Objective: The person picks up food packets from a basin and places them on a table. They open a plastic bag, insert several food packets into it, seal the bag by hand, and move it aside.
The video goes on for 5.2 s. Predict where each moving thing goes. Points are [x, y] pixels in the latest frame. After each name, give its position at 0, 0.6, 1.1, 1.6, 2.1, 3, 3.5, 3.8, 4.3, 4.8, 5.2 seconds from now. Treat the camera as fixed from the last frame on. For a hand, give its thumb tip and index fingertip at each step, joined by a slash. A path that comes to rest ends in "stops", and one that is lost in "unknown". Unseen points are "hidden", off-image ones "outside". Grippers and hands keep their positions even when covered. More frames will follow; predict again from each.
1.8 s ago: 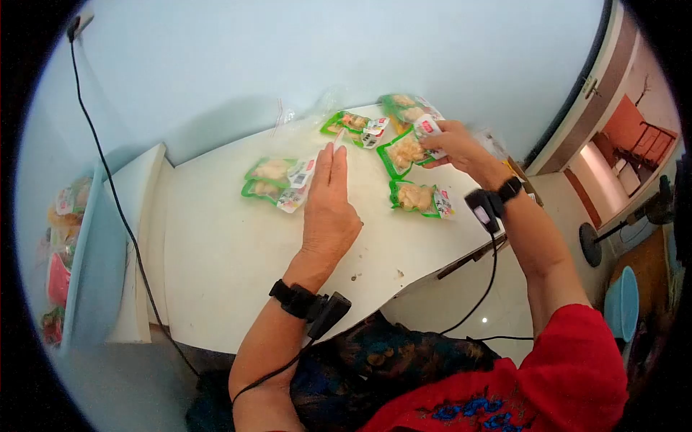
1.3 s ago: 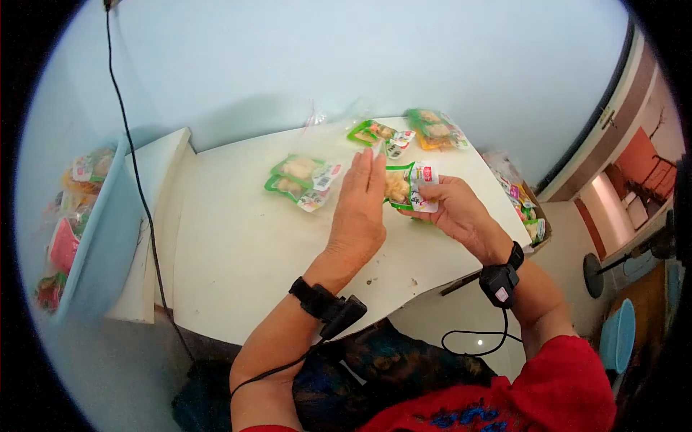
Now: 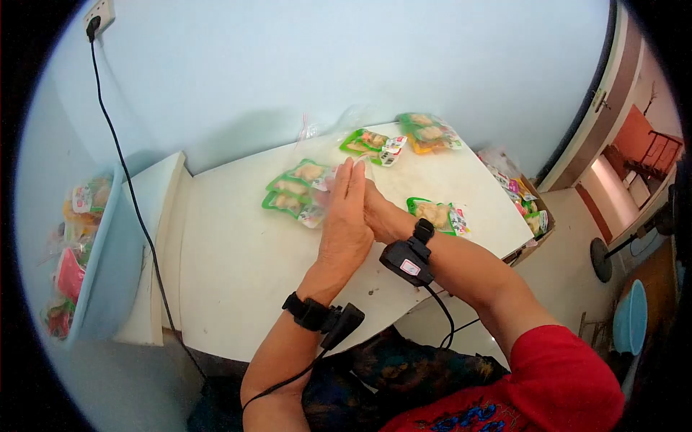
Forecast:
clear zip bag with green food packets: [308, 190] [325, 188] [341, 179] [343, 179] [344, 181] [306, 194] [302, 198] [302, 197] [298, 194] [305, 195] [314, 188]
green food packet: [314, 176] [329, 175] [350, 169] [353, 168] [348, 169] [310, 178] [297, 176] [303, 179] [295, 175] [311, 175] [321, 170]
red food packet: hidden [525, 211] [525, 211] [525, 211] [529, 205] [406, 202] [309, 200] [292, 209] [270, 204] [290, 197] [305, 187]
left hand: [355, 207]/[360, 162] [349, 215]/[366, 168] [343, 214]/[368, 166] [343, 214]/[364, 166] [343, 212]/[371, 179] [350, 217]/[360, 171] [367, 216]/[365, 169] [369, 217]/[363, 168] [370, 211]/[359, 166] [355, 215]/[366, 175] [355, 215]/[375, 189]
right hand: [337, 184]/[326, 178] [393, 214]/[386, 191] [428, 203]/[421, 174] [529, 212]/[529, 193] [525, 208]/[524, 203] [438, 198]/[425, 183] [373, 189]/[358, 183] [351, 202]/[337, 198] [344, 212]/[341, 180] [368, 193]/[367, 186] [371, 182]/[365, 178]

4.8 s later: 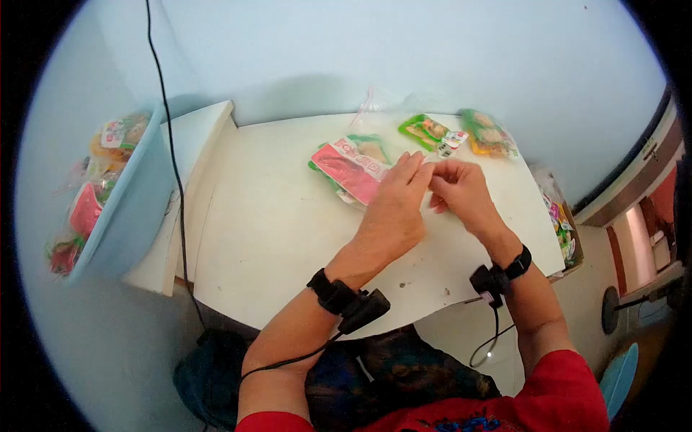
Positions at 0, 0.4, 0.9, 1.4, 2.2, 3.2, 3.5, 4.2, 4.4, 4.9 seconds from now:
clear zip bag with green food packets: [359, 170] [369, 164] [425, 161] [444, 178] [499, 219] [533, 229] [544, 221] [491, 218] [426, 219] [374, 279]
green food packet: [370, 150] [381, 148] [410, 147] [416, 157] [462, 209] [469, 247] [471, 230] hidden hidden hidden
red food packet: [348, 170] [366, 161] [401, 161] [396, 170] [414, 216] [404, 244] [407, 244] [378, 252] [363, 267] [369, 300]
left hand: [407, 203]/[429, 164] [407, 202]/[433, 181] [415, 234]/[417, 201] [376, 235]/[376, 229] [282, 199]/[296, 180] [383, 192]/[349, 158] [373, 180]/[356, 183] [362, 183]/[347, 191] [314, 170]/[304, 184] [353, 254]/[350, 249]
right hand: [424, 183]/[423, 175] [427, 171]/[421, 166] [445, 167]/[434, 164] [438, 189]/[429, 180] [461, 123]/[457, 131] [436, 133]/[433, 150] [444, 120]/[437, 138] [413, 257]/[373, 234] [404, 262]/[374, 250] [422, 272]/[400, 189]

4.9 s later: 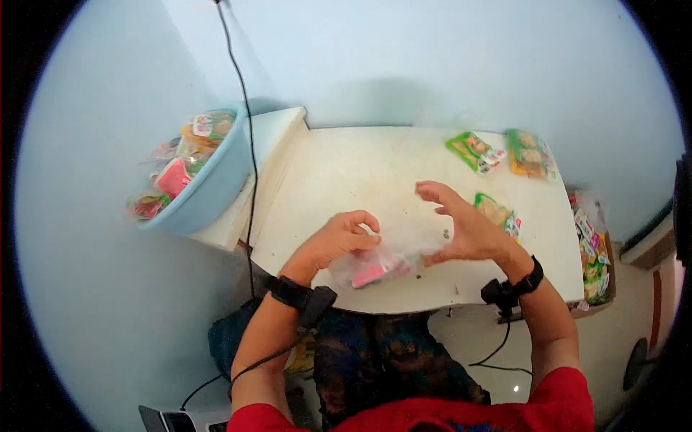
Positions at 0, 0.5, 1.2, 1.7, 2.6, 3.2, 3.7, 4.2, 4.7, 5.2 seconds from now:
clear zip bag with green food packets: [385, 259] [392, 249] [301, 187] [169, 155] [177, 154] [177, 154] [177, 154] [177, 154] [177, 154] hidden
red food packet: [376, 272] [374, 254] hidden hidden hidden hidden hidden hidden hidden hidden
clear bag of green and yellow packets: [530, 154] [530, 154] [530, 154] [530, 154] [530, 154] [531, 155] [524, 148] [513, 150] [380, 210] [145, 139]
left hand: [379, 241]/[378, 237] [370, 235]/[375, 231] [260, 205]/[267, 186] [148, 178]/[146, 164] [172, 155]/[171, 147] [363, 247]/[351, 218] [361, 246]/[351, 218] [369, 214]/[366, 204] [357, 201]/[371, 184] [156, 153]/[147, 143]
right hand: [428, 263]/[421, 193] [410, 261]/[401, 241] [390, 202]/[383, 200] [453, 225]/[446, 222] [533, 234]/[527, 229] [552, 161]/[544, 171] [533, 146]/[535, 153] [537, 150]/[531, 149] [449, 215]/[430, 206] [481, 218]/[468, 216]

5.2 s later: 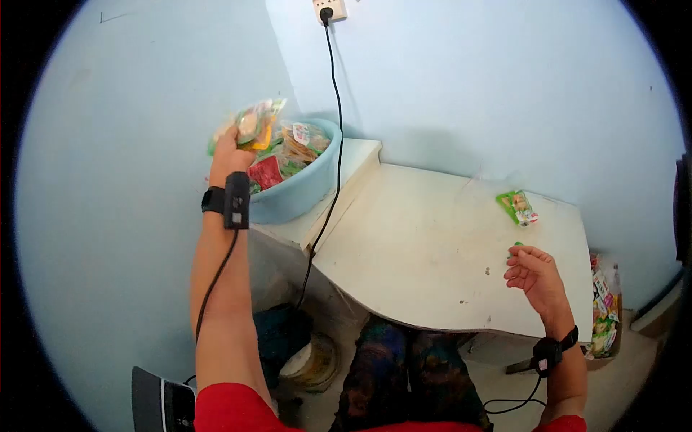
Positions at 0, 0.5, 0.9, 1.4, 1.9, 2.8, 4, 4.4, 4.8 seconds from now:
clear bag of green and yellow packets: [251, 126] [263, 164] [258, 155] [258, 161] stops
green food packet: [519, 247] [519, 247] [519, 247] [520, 253] [504, 235] [490, 228] stops
clear zip bag: [482, 192] [482, 192] [482, 192] [482, 192] [482, 192] [472, 196] [466, 198] [474, 211] [489, 206]
left hand: [260, 142]/[250, 131] [238, 144]/[225, 131] [277, 166]/[269, 157] [426, 217]/[414, 197] [484, 225]/[478, 216] [435, 187]/[438, 192] [422, 185]/[426, 186] [440, 192]/[444, 193] [451, 204]/[455, 207]
right hand: [522, 252]/[512, 251] [542, 271]/[535, 267] [547, 282]/[555, 271] [522, 271]/[528, 250] [512, 256]/[516, 232] [493, 192]/[491, 190] [517, 197]/[515, 205] [517, 197]/[513, 203] [530, 193]/[525, 197]

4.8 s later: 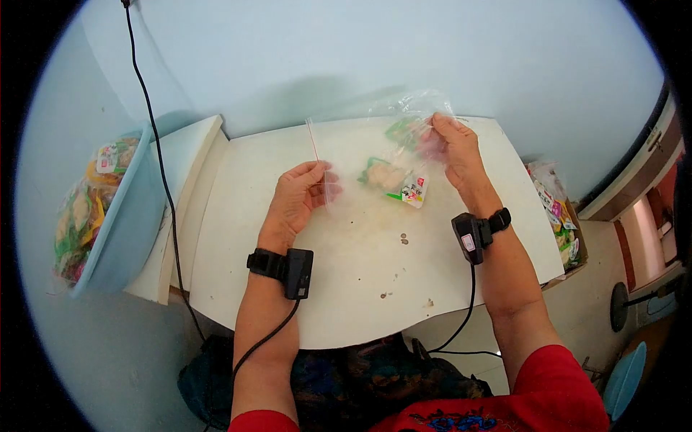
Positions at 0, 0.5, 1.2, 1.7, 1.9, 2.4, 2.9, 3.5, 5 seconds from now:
green food packet: [393, 181] [393, 181] [393, 181] [393, 181] [393, 181] [393, 181] [393, 181] [393, 181] [374, 180]
clear zip bag: [378, 146] [270, 91] [343, 170] [349, 167] [349, 169] [361, 178] [355, 183] [348, 169] [320, 175]
left hand: [320, 164]/[330, 165] [255, 126]/[250, 125] [349, 179]/[349, 179] [337, 174]/[340, 169] [339, 176]/[344, 166] [343, 175]/[351, 169] [344, 179]/[353, 169] [335, 190]/[349, 168] [347, 198]/[345, 143]
right hand: [435, 115]/[429, 122] [413, 122]/[407, 127] [364, 184]/[358, 178] [371, 186]/[370, 183] [362, 189]/[362, 185] [363, 197]/[363, 194] [360, 200]/[346, 172] [373, 190]/[353, 158] [377, 170]/[372, 160]

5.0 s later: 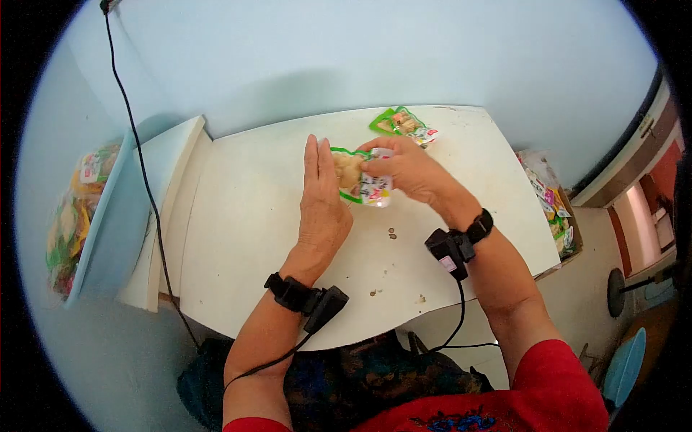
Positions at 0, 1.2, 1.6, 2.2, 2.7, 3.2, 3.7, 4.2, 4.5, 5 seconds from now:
green food packet: [358, 176] [315, 183] [306, 183] [304, 186] [297, 187] [288, 192] stops
clear zip bag: [303, 173] [317, 183] [326, 179] [326, 183] [320, 185] [309, 189] [306, 183] stops
green food packet: [408, 124] [408, 124] [408, 124] [403, 124] [426, 109] [409, 190] [336, 161] [324, 159] [319, 163] [318, 163]
left hand: [331, 195]/[325, 140] [367, 213]/[375, 161] [365, 213]/[371, 156] [349, 209]/[363, 152] [347, 206]/[357, 150] [355, 204]/[361, 151] [362, 203]/[366, 150] [364, 203]/[366, 150] [356, 205]/[363, 151] [354, 205]/[366, 151]
right hand: [360, 166]/[355, 155] [341, 180]/[341, 161] [338, 185]/[332, 164] [420, 143]/[404, 119] [443, 105]/[435, 106] [427, 182]/[416, 176] [358, 164]/[344, 161] [347, 161]/[337, 159] [367, 169]/[358, 174] [403, 148]/[419, 154]

